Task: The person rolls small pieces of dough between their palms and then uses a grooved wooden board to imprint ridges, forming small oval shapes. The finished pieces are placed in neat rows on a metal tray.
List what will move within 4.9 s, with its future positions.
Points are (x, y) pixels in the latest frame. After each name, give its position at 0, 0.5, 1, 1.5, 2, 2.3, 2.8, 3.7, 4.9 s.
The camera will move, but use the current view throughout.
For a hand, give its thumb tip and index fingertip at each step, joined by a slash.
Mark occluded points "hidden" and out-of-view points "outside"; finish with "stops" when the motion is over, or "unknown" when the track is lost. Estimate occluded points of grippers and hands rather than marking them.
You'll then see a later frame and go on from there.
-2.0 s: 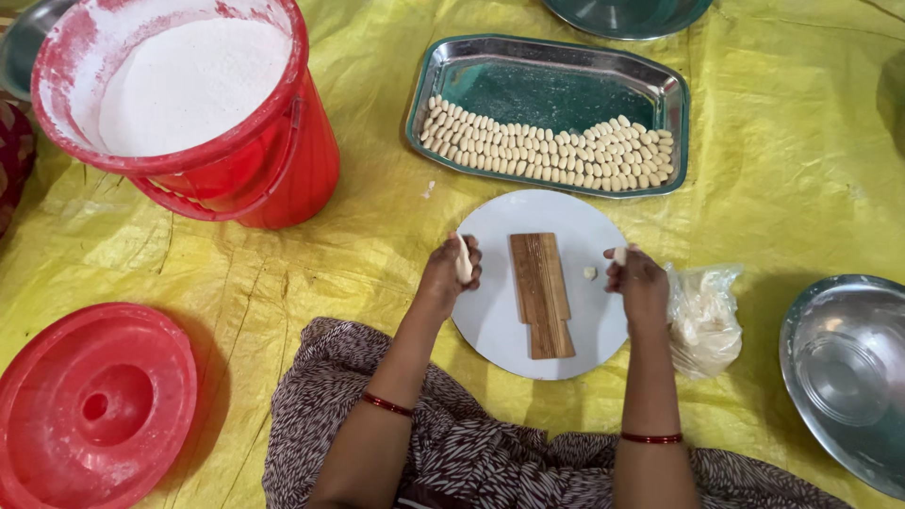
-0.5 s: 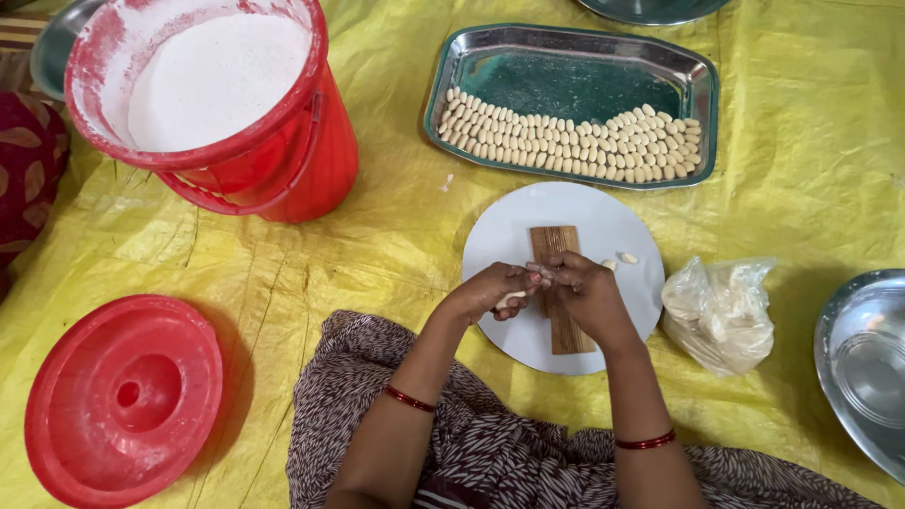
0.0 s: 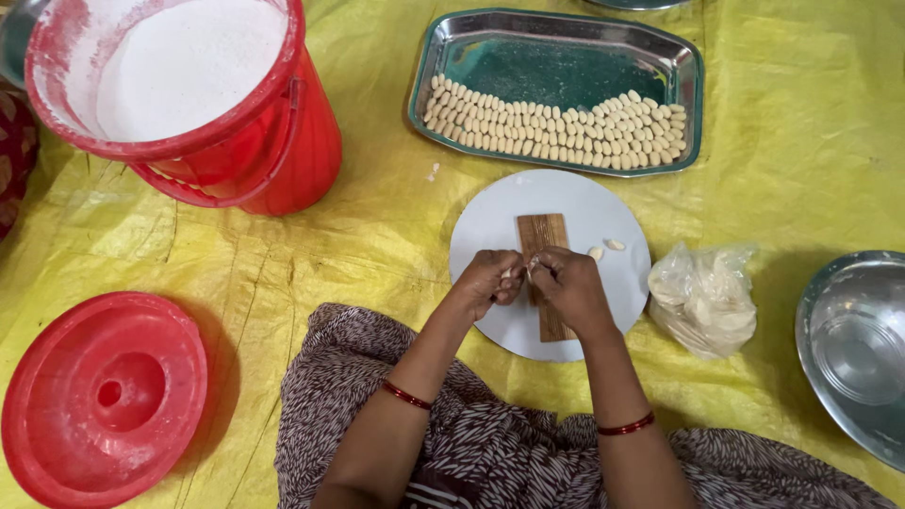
pale dough rope: (509, 273) (502, 244) (520, 269) (510, 278) (490, 289) (513, 279) (504, 255) (569, 289) (521, 271)
small dough piece: (533, 267) (610, 255) stops
small dough piece: hidden hidden hidden hidden hidden (537, 274) (614, 260) hidden (602, 261)
left hand: (517, 250)/(512, 269) (486, 227)/(510, 227) (520, 246)/(528, 233) (528, 257)/(515, 288) (517, 265)/(509, 285) (525, 263)/(512, 282) (498, 229)/(522, 231) (529, 292)/(564, 245) (509, 298)/(530, 231)
right hand: (543, 267)/(541, 265) (618, 251)/(625, 263) (534, 275)/(529, 244) (543, 264)/(529, 250) (526, 276)/(525, 264) (543, 269)/(540, 285) (616, 258)/(625, 274) (551, 266)/(599, 219) (506, 272)/(564, 212)

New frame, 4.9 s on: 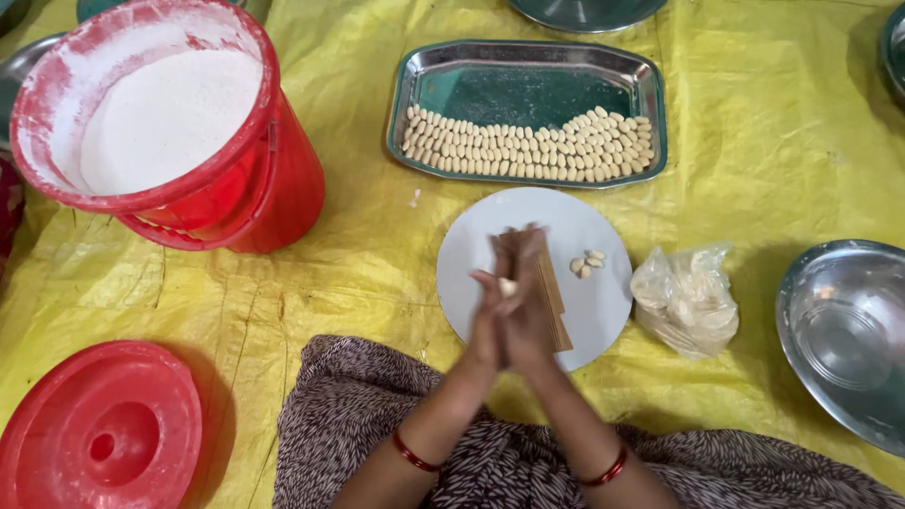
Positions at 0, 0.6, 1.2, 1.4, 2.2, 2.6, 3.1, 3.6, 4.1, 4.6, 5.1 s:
pale dough rope: (506, 287) (578, 283) (541, 266) (580, 284) (500, 277) (505, 276) (505, 277) (509, 278) (524, 272) (513, 276) (499, 295)
left hand: (496, 315)/(512, 248) (535, 287)/(568, 262) (530, 263)/(548, 230) (587, 308)/(557, 249) (629, 269)/(671, 264) outside unknown
right hand: (491, 290)/(542, 228) (599, 237)/(574, 209) (563, 251)/(543, 230) (605, 235)/(572, 209) (539, 268)/(520, 252) (542, 267)/(523, 251) (543, 267)/(524, 253) (546, 268)/(526, 253) (538, 256)/(524, 247) (511, 281)/(512, 264) (521, 297)/(518, 289)

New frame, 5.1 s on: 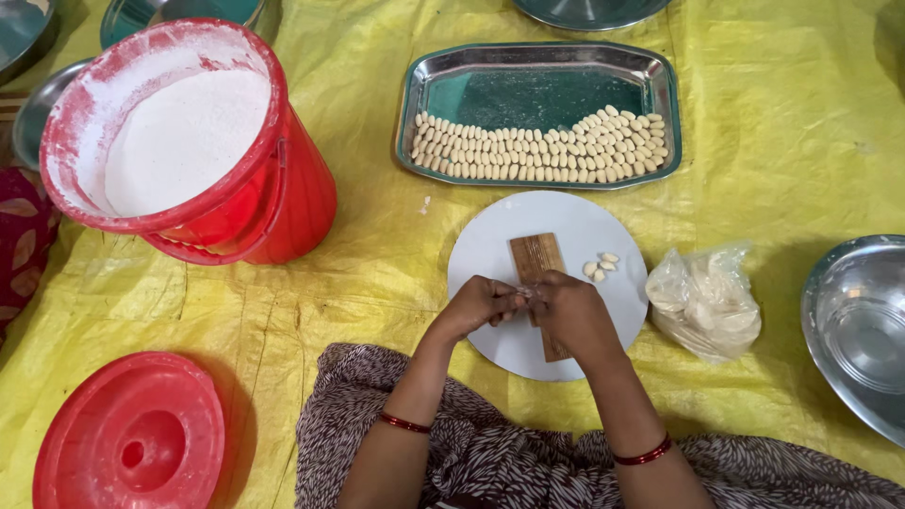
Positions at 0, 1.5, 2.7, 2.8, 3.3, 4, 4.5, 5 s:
pale dough rope: (512, 300) (507, 311) (513, 303) (512, 305) (508, 310) (500, 281) (507, 285) (504, 312)
small dough piece: hidden (523, 302) (615, 280) stops
small dough piece: hidden hidden hidden hidden (520, 304) (632, 243) (617, 257) (583, 277)
left hand: (523, 296)/(518, 312) (522, 302)/(512, 318) (526, 290)/(521, 256) (527, 295)/(524, 257) (522, 296)/(516, 317) (504, 262)/(515, 288) (514, 270)/(525, 272) (519, 283)/(523, 277)
right hand: (534, 301)/(530, 294) (531, 306)/(529, 306) (535, 307)/(530, 284) (524, 310)/(524, 291) (532, 307)/(521, 294) (629, 246)/(621, 255) (630, 258)/(617, 246) (529, 305)/(522, 289)

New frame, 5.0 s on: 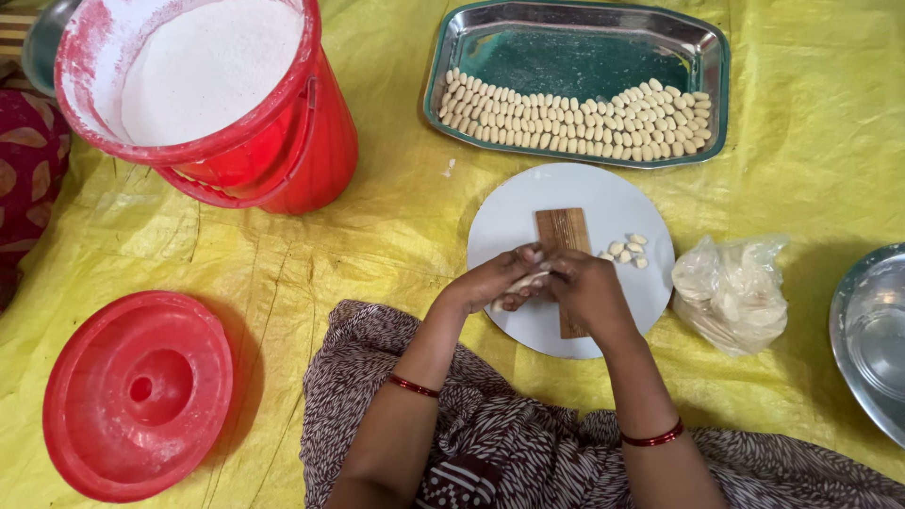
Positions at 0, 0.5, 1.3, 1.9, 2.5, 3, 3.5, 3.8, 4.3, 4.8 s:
pale dough rope: (520, 286) (523, 288) (529, 253) (534, 273) (522, 280) (525, 284) (500, 238) (514, 245) (525, 282) (522, 288)
small dough piece: hidden hidden hidden hidden hidden (544, 279) (626, 240) (613, 223) stops
left hand: (539, 257)/(542, 252) (542, 269)/(534, 294) (528, 231)/(543, 262) (527, 238)/(542, 232) (539, 266)/(527, 289) (540, 276)/(527, 294) (491, 213)/(513, 218) (519, 230)/(532, 226) (540, 269)/(541, 285) (538, 273)/(529, 294)
right hand: (547, 280)/(541, 264) (550, 281)/(543, 269) (652, 239)/(643, 246) (553, 280)/(550, 259) (541, 281)/(536, 264) (548, 285)/(545, 281) (633, 236)/(639, 236) (603, 242)/(609, 233) (549, 276)/(541, 264) (547, 281)/(548, 275)

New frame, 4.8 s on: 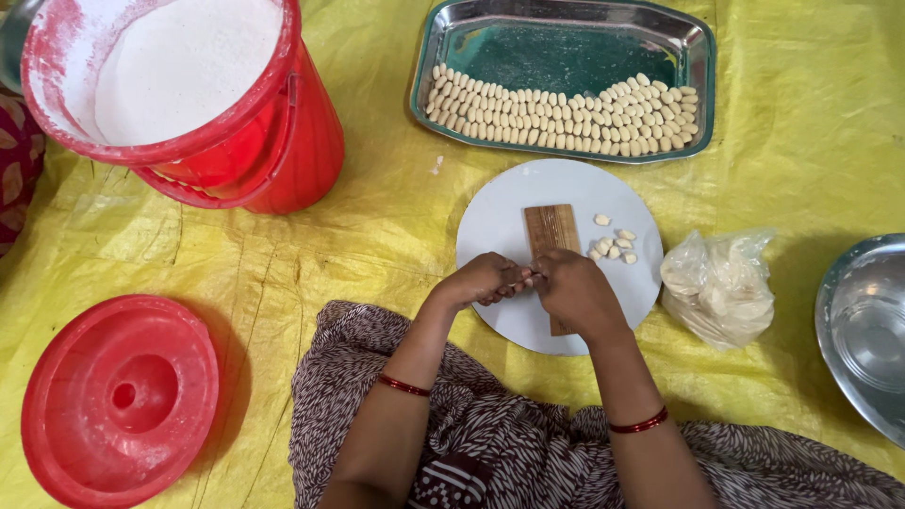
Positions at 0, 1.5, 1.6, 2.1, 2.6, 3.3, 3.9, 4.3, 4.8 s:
pale dough rope: (512, 286) (519, 280) (514, 282) (510, 289) (490, 255) (519, 260) (523, 279) (517, 274) (506, 248)
small dough piece: hidden hidden hidden hidden (610, 242) (595, 235) (583, 229) stops
left hand: (528, 269)/(519, 291) (534, 261)/(527, 249) (537, 262)/(539, 281) (528, 277)/(515, 300) (506, 240)/(504, 261) (523, 250)/(505, 224) (537, 262)/(541, 282) (534, 262)/(520, 280) (505, 231)/(519, 239)
right hand: (536, 278)/(537, 272) (538, 276)/(533, 255) (542, 272)/(536, 260) (536, 290)/(532, 280) (610, 243)/(599, 250) (657, 237)/(640, 223) (545, 273)/(538, 258) (545, 269)/(543, 259) (625, 233)/(635, 226)

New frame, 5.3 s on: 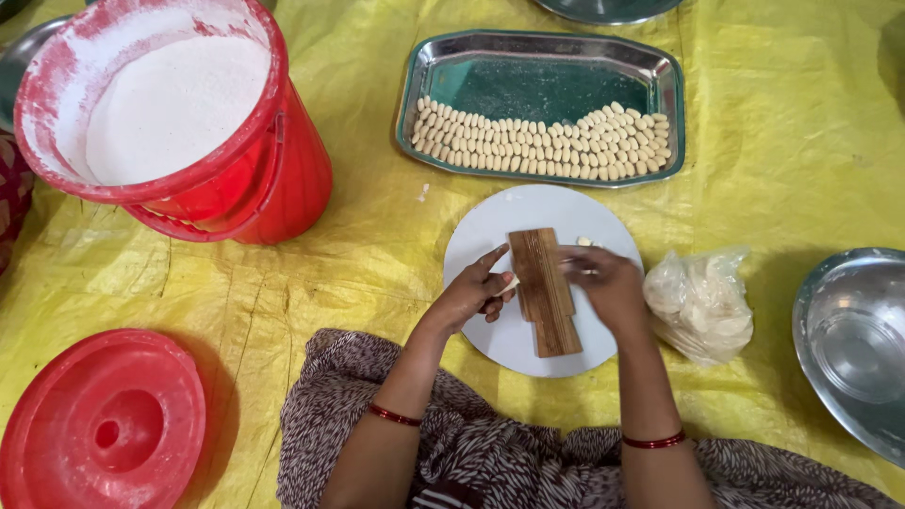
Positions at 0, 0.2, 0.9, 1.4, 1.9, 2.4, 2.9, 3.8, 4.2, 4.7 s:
pale dough rope: (508, 286) (508, 295) (504, 298) (508, 302) (482, 259) (511, 274) (516, 302) (509, 322) (489, 259) hidden
grooved wooden board: (544, 291) (544, 291) (544, 291) (544, 291) (544, 291) (544, 291) (544, 291) (544, 291) (544, 290) (527, 279)
small dough piece: hidden hidden hidden hidden hidden hidden hidden (521, 326) (556, 285) (545, 278)
left hand: (512, 275)/(504, 251) (514, 285)/(510, 254) (515, 286)/(501, 310) (515, 291)/(500, 310) (476, 241)/(500, 262) (512, 272)/(523, 273) (528, 297)/(527, 309) (512, 312)/(506, 330) (493, 267)/(488, 256) (478, 264)/(480, 253)
right hand: (566, 268)/(563, 252) (518, 304)/(512, 282) (517, 294)/(513, 285) (523, 301)/(522, 302) (614, 258)/(616, 250) (626, 256)/(615, 244) (529, 305)/(524, 291) (521, 325)/(522, 331) (536, 321)/(563, 287) (522, 300)/(551, 281)

